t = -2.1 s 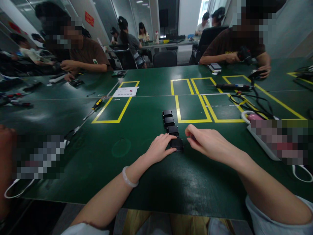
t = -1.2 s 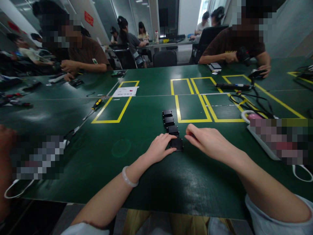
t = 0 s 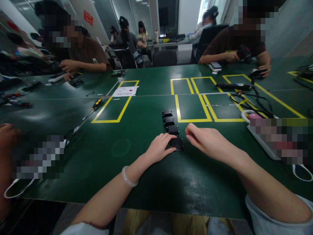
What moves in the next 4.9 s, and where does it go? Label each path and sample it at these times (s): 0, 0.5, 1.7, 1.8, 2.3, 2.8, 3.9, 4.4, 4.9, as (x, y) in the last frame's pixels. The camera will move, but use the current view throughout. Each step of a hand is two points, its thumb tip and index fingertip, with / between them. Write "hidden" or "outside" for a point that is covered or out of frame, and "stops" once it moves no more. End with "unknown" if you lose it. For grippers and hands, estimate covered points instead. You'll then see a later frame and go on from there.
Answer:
small thin hex key: (185, 140) (185, 140) (184, 137) (183, 136) (182, 134) stops
right hand: (189, 137)/(189, 137) (188, 137)/(189, 136) (185, 135)/(191, 137) (184, 134)/(190, 135) (185, 131)/(185, 130) stops

